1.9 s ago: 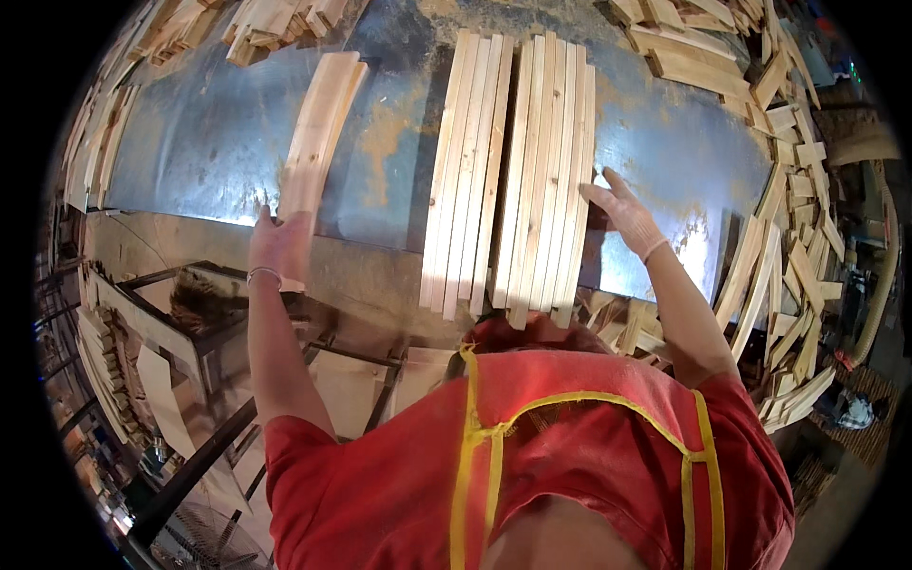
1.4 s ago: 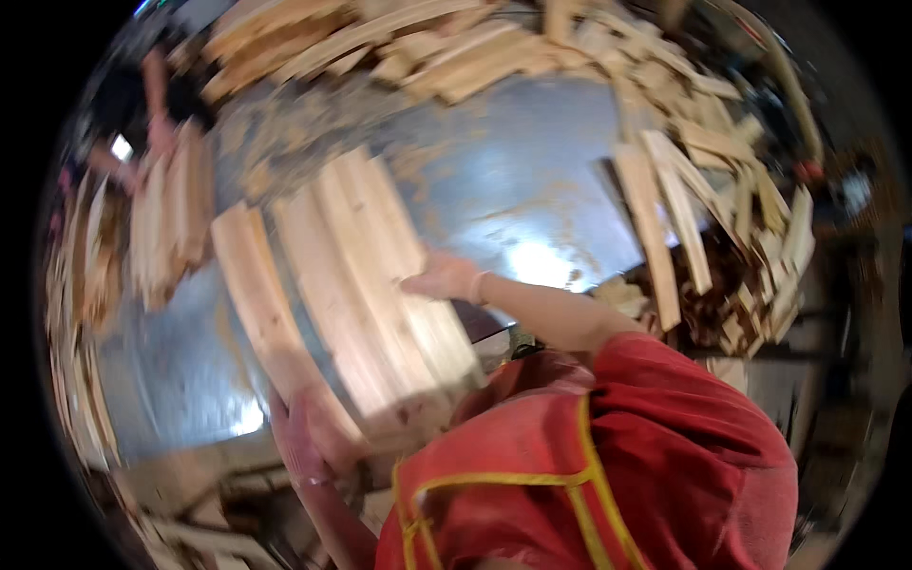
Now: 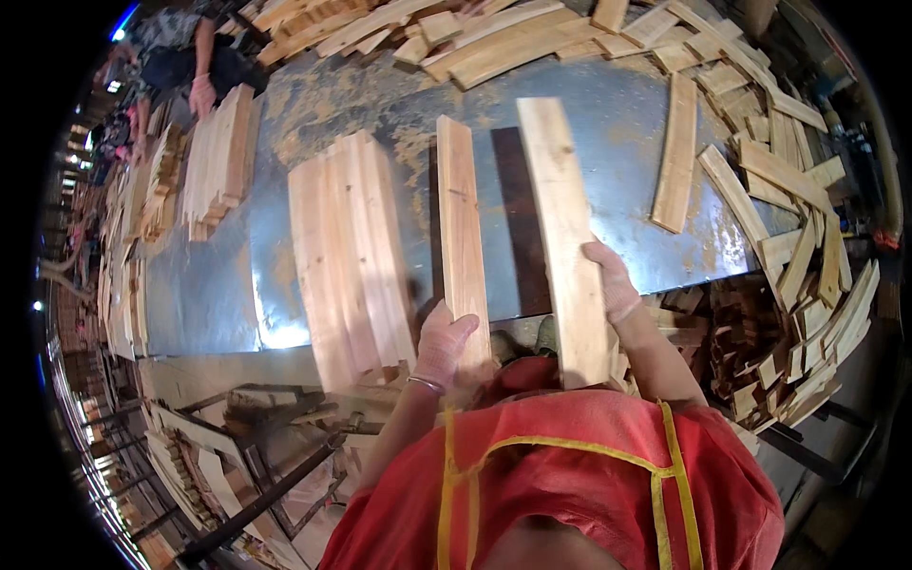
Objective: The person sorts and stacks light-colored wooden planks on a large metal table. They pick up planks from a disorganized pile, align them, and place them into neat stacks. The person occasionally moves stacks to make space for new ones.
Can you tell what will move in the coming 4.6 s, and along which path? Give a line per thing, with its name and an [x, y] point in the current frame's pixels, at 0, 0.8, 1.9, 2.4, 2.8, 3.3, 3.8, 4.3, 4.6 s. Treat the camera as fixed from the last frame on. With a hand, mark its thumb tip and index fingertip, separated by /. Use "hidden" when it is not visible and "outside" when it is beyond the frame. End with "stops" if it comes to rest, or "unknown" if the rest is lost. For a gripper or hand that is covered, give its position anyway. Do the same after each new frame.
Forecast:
tan wooden plank: [677, 151] [677, 151] [552, 203] hidden hidden hidden hidden hidden hidden
pale wooden plank: [738, 207] [738, 207] [604, 204] hidden hidden hidden hidden hidden hidden
wide wooden plank: hidden hidden [417, 6] [417, 6] [417, 6] [446, 13] [563, 28] [698, 151] [698, 151]
bunch of loose planks: hidden hidden [484, 21] [484, 21] [484, 21] [482, 65] [538, 43] [637, 103] [637, 103]
left hand: [473, 320]/[469, 306] [446, 317]/[417, 281] [529, 297]/[518, 276] [450, 307]/[422, 283] [415, 112]/[392, 92] outside [520, 27]/[521, 41] [518, 88]/[526, 82] [340, 54]/[323, 62]
right hand: [592, 243]/[557, 233] [616, 181]/[635, 168] [608, 195]/[604, 189] [466, 230]/[460, 236] [527, 10]/[523, 17] outside [557, 7]/[548, 14] [787, 99]/[787, 89] [561, 1]/outside

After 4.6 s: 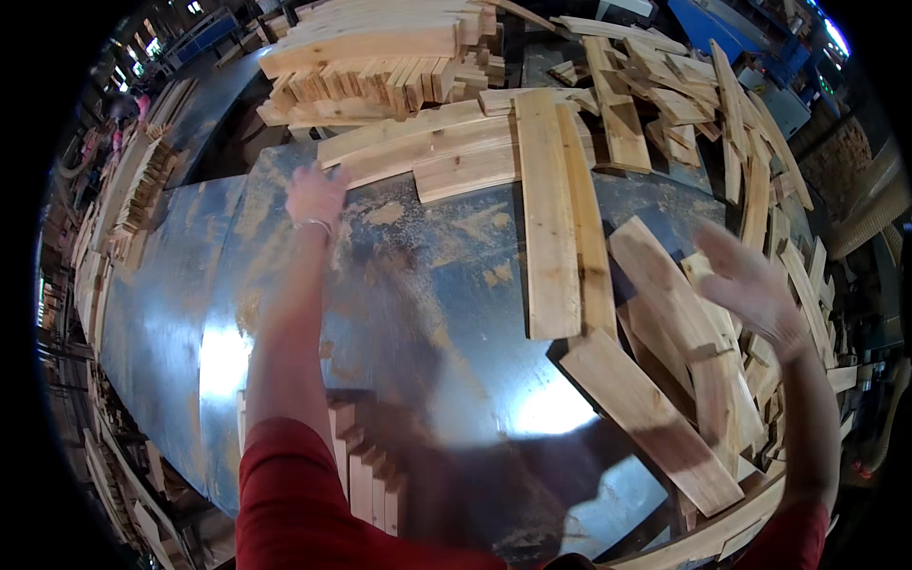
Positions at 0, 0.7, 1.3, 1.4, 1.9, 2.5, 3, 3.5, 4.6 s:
bunch of long planks: [420, 150] [453, 192] [594, 409] [599, 440] [630, 509] [630, 509] [630, 509] [612, 517] [597, 491]
long tan plank: [549, 214] [531, 236] [597, 427] [603, 449] [597, 489] hidden hidden hidden hidden
light wooden plank: hidden hidden [548, 396] [554, 427] [433, 500] [383, 549] hidden hidden hidden
knotty wooden plank: hidden hidden hidden hidden hidden [595, 532] [509, 567] [406, 548] [425, 540]
pale wide plank: hidden hidden hidden hidden [716, 569] [716, 569] [716, 569] [716, 569] [707, 508]
left hand: [343, 170]/[320, 168] [430, 157]/[404, 143] [545, 445]/[507, 402] [562, 483]/[522, 450] [436, 561]/[411, 537] outside outside [414, 569]/[389, 555] [565, 525]/[543, 498]
right hand: [705, 284]/[702, 225] [564, 209]/[565, 210] [613, 472]/[638, 433] [621, 493]/[652, 455] [589, 536]/[616, 496] outside/[570, 556] outside/[567, 546] [585, 526]/[600, 488] [704, 554]/[739, 510]

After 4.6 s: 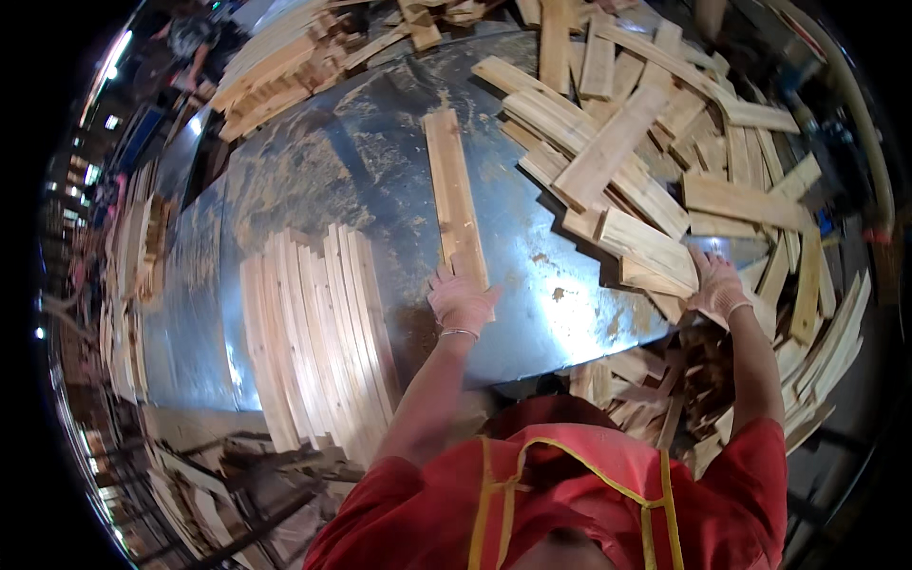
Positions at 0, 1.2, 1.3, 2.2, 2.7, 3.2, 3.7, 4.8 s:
bundle of pale planks: hidden [392, 339] [388, 347] [381, 342] [381, 336] [397, 314] [347, 266] [345, 335]
left hand: [491, 289]/[450, 258] [380, 464]/[396, 463] [417, 464]/[435, 460] [280, 420]/[271, 394] [340, 467]/[333, 460] [380, 392]/[382, 390] [328, 294]/[304, 278] [343, 391]/[344, 385]
right hand: [688, 305]/[695, 243] [421, 326]/[431, 304] [415, 335]/[420, 315] [404, 341]/[406, 319] [406, 346]/[416, 312] [411, 294]/[437, 255] [364, 253]/[383, 225] [440, 310]/[438, 283]

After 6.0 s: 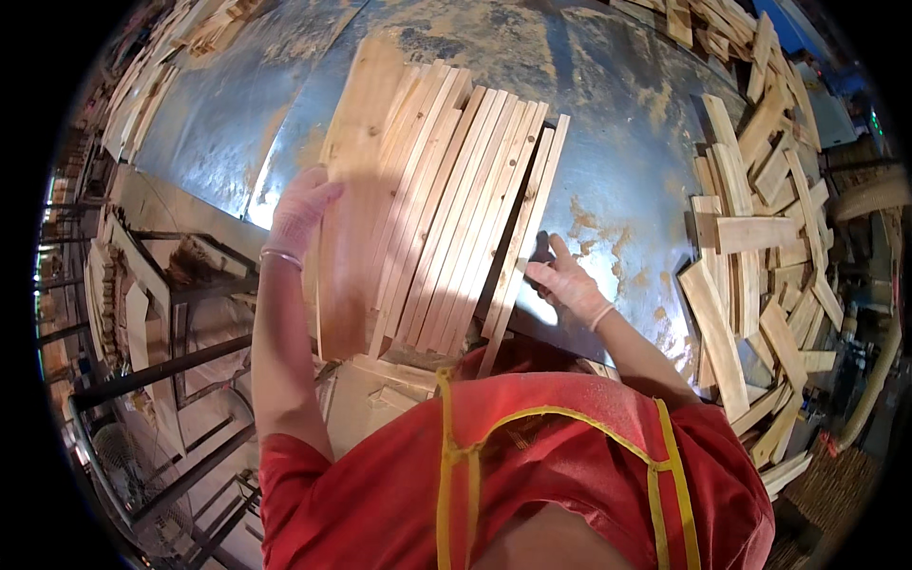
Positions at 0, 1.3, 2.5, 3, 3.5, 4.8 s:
broad tan plank: [353, 192] [417, 225] [416, 203] stops
knotted wooden plank: [519, 231] [524, 241] [774, 110] hidden hidden hidden
smooth wooden plank: [530, 239] [565, 195] [549, 217] [516, 203] hidden hidden
pinkish flat plank: [758, 232] [758, 232] [758, 232] [753, 251] [517, 242] hidden
pair of pale planks: [717, 338] [717, 338] [717, 338] [717, 338] [717, 338] [639, 260]
left hand: [344, 185]/[331, 174] [409, 231]/[384, 187] [547, 311]/[534, 263] [495, 278]/[506, 242] [494, 284]/[493, 242] [586, 302]/[586, 294]
right hand: [523, 266]/[548, 244] [511, 256]/[542, 212] [779, 152]/[777, 143] [734, 258]/[762, 253] [507, 299]/[511, 263] [586, 351]/[597, 321]

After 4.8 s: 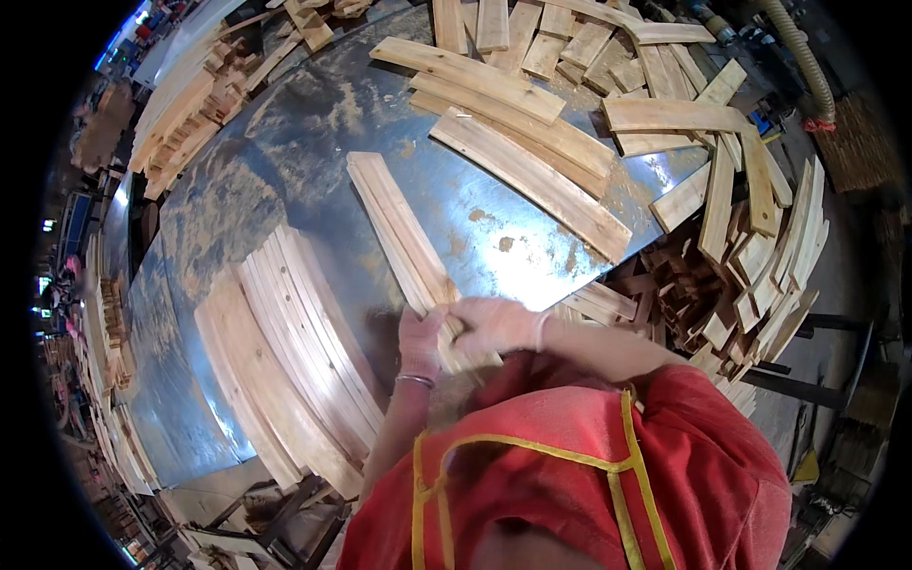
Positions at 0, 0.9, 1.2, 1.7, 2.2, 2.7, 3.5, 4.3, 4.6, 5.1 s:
pair of pale planks: [410, 249] [368, 258] [367, 263] [372, 266] [364, 262] [352, 263] [340, 254] hidden hidden hidden
streaked wooden plank: [534, 178] outside hidden hidden hidden hidden hidden hidden hidden hidden
tan wooden plank: [470, 76] [470, 76] [469, 95] [422, 252] [387, 268] hidden hidden hidden hidden hidden
tan wooden plank: hidden [495, 157] [495, 157] [495, 157] [476, 180] [392, 294] hidden hidden hidden hidden
tan wooden plank: hidden hidden hidden [515, 134] [515, 134] [506, 128] [380, 261] hidden hidden hidden
light wooden plank: hidden [487, 10] [487, 10] [487, 10] [487, 10] [487, 10] [487, 10] [504, 7] [513, 52] [395, 270]
bundle of pinkish planks: hidden hidden hidden hidden hidden [375, 291] [365, 275] [350, 275] [356, 267] [368, 286]
left hand: [440, 307]/[440, 298] [405, 343]/[375, 334] [403, 342]/[371, 332] [423, 326]/[374, 314] [425, 334]/[371, 313] [414, 326]/[368, 317] [405, 311]/[367, 298] [391, 336]/[361, 325] [397, 315]/[365, 297] [404, 308]/[364, 290]
right hand: [463, 348]/[456, 313] [475, 0]/outside [500, 135]/[511, 109] [448, 358]/[448, 342] [503, 221]/[510, 176] [484, 183]/[490, 157] [436, 155]/[431, 163] [505, 56]/[521, 38] [545, 97]/[520, 107] [438, 363]/[438, 348]

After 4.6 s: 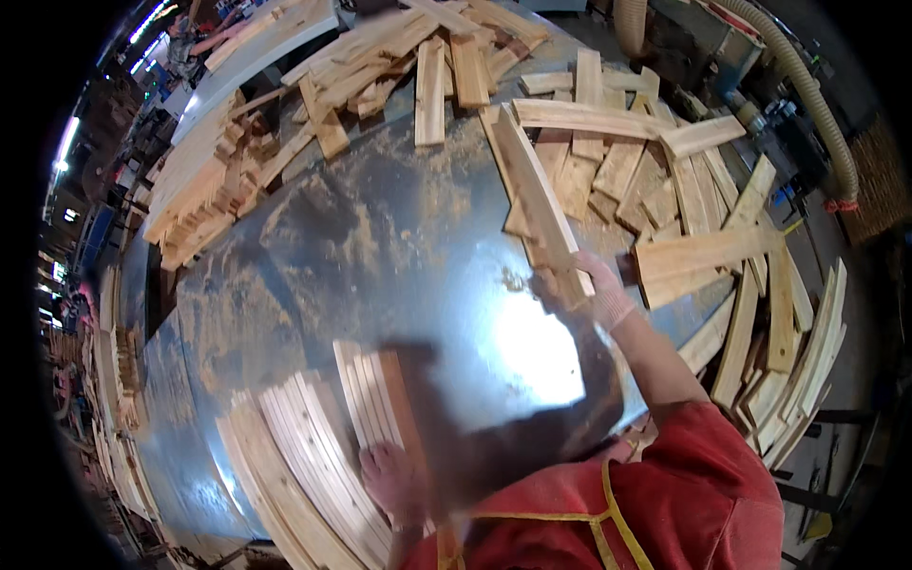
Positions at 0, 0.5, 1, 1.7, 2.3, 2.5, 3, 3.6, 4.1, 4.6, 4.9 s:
light wooden plank: [544, 207] [415, 425] hidden hidden hidden hidden hidden hidden hidden hidden hidden
long grained plank: [596, 118] [596, 118] [596, 118] [596, 118] [476, 285] [480, 278] [556, 269] [556, 269] [539, 268] [471, 427] [400, 412]
light wooden plank: [534, 171] [534, 171] [534, 171] [541, 191] [411, 431] [415, 424] hidden hidden hidden hidden hidden
bunch of loose flat planks: hidden [559, 185] [559, 185] [575, 161] [546, 358] stops
bundle of pinkish planks: [378, 420] [389, 438] [386, 402] [376, 351] [376, 351] [392, 449] [411, 462] [403, 453] [414, 457] [439, 451] [359, 418]
left hand: [416, 461]/[386, 444] [422, 455]/[385, 437] [450, 406]/[419, 370] [547, 207]/[527, 187] [504, 448]/[471, 412] [441, 474]/[390, 454] [423, 484]/[376, 464] [412, 486]/[369, 474] [412, 483]/[378, 478] [414, 442]/[403, 450] [345, 469]/[324, 441]
right hand: [576, 262]/[547, 259] [452, 502]/[453, 484] [610, 178]/[625, 172] [561, 146]/[586, 128] [549, 317]/[529, 272] [498, 288]/[474, 251] [443, 452]/[451, 433] [450, 445]/[466, 417] [554, 292]/[559, 253] [446, 438]/[448, 409] [390, 463]/[376, 376]

